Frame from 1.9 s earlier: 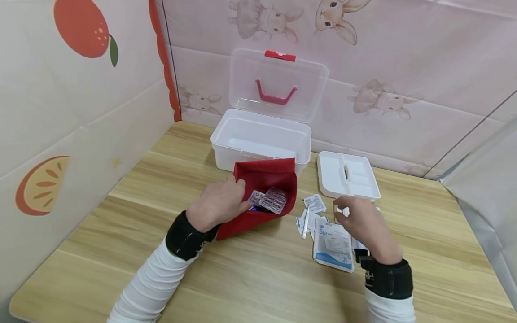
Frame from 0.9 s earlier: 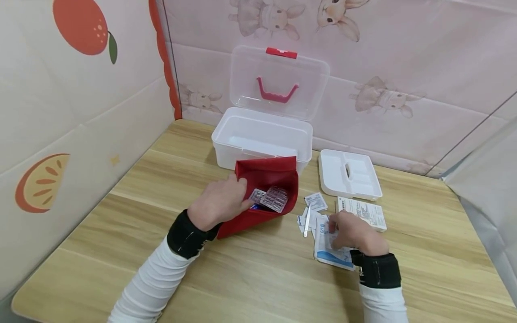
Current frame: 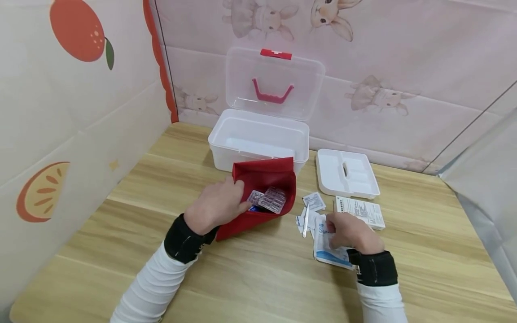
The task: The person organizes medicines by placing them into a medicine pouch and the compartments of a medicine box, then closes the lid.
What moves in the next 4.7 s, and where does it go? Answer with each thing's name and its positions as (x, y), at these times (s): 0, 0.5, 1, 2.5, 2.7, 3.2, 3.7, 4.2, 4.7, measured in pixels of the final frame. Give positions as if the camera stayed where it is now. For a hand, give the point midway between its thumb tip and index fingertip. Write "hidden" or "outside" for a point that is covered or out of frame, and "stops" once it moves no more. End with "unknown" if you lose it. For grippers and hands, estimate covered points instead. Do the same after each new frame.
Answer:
small white sachet with red print: (330, 240) (330, 235) (328, 210) (301, 190) (297, 192) (289, 199) (283, 204) (275, 195) (275, 195)
right hand: (328, 239) (326, 232) (327, 205) (304, 198) (299, 201) (292, 204) (285, 207) (280, 210) (295, 204)

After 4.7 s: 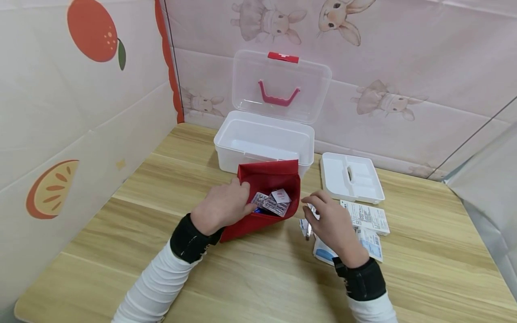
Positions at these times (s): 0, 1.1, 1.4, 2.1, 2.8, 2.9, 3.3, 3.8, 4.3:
metal tweezers: (309, 231) (309, 226) (309, 226) (308, 227) (308, 223) (308, 222) (307, 220) (306, 211) (309, 203)
right hand: (299, 206) (305, 218) (304, 220) (301, 223) (301, 223) (302, 223) (301, 220) (301, 213) (303, 203)

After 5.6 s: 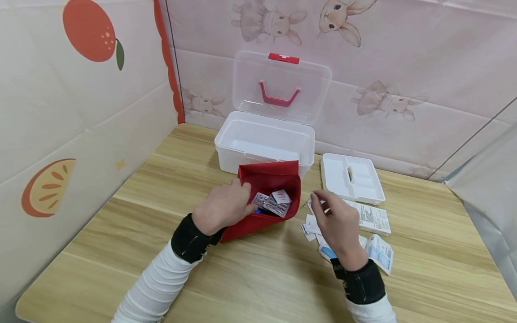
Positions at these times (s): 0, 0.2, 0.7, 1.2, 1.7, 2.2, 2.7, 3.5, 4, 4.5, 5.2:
metal tweezers: (307, 203) (309, 197) (310, 194) (294, 199) (287, 204) (280, 211) (279, 207) hidden hidden hidden hidden
right hand: (308, 195) (311, 193) (313, 193) (301, 197) (293, 201) (283, 207) (280, 210) (286, 208) (308, 199) (320, 203) (319, 213)

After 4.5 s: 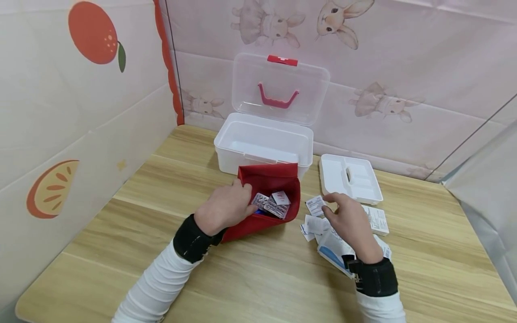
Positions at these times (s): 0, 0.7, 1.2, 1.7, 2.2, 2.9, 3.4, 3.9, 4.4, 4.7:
small translucent white packet: (315, 224) (315, 224) (315, 224) (315, 224) (315, 223) (312, 222) (318, 201) (319, 192) (312, 190) (301, 190)
right hand: (319, 203) (318, 213) (318, 217) (317, 226) (310, 222) (309, 218) (318, 197) (319, 191) (309, 191) (299, 195)

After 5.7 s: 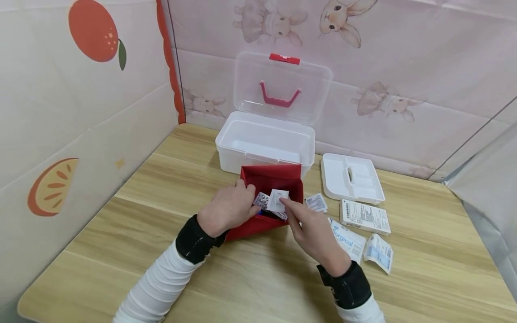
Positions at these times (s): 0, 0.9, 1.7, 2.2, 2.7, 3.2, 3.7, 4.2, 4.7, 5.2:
small translucent white packet: (278, 201) (267, 205) (265, 210) (271, 213) (271, 213) (271, 213) hidden hidden hidden hidden
left hand: (251, 204) (250, 204) (250, 204) (250, 204) (253, 205) (257, 210) (254, 216) (249, 212) (243, 209) (243, 205)
right hand: (278, 208) (263, 217) (266, 216) (282, 203) (302, 194) (302, 203) (290, 221) (294, 220) (297, 208) (312, 199)

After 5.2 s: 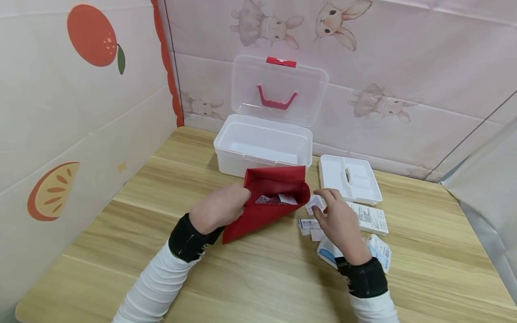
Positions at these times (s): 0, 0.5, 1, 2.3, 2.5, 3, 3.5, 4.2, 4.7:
blue and white adhesive bandage strip: (310, 223) (310, 223) (310, 223) (314, 222) (313, 223) (314, 224) (314, 226) (313, 213) (317, 213)
right hand: (310, 200) (331, 216) (331, 220) (314, 224) (313, 226) (314, 225) (314, 225) (318, 210) (321, 209)

